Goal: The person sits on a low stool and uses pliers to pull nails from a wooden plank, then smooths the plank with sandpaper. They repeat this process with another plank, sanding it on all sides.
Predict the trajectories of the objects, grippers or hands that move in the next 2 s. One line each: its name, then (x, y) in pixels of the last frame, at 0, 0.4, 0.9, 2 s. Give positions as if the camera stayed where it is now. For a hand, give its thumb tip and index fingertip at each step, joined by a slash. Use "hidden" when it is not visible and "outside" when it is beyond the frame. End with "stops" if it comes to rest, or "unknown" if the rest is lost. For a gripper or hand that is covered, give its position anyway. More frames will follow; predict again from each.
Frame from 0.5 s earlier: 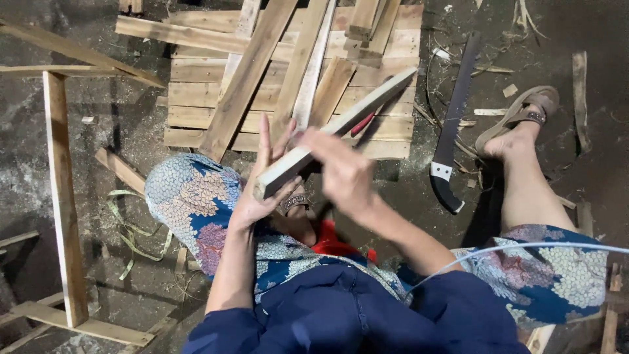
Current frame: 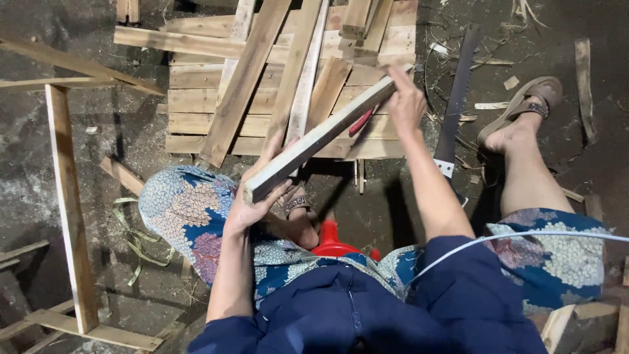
pale wooden plank: (329, 132) (305, 112) (288, 98) (307, 99)
left hand: (294, 184)/(279, 131) (271, 148)/(249, 123) (224, 109)/(235, 115) (269, 110)/(272, 113)
right hand: (399, 92)/(387, 69) (385, 85)/(386, 77) (374, 122)/(375, 106) (389, 125)/(397, 110)

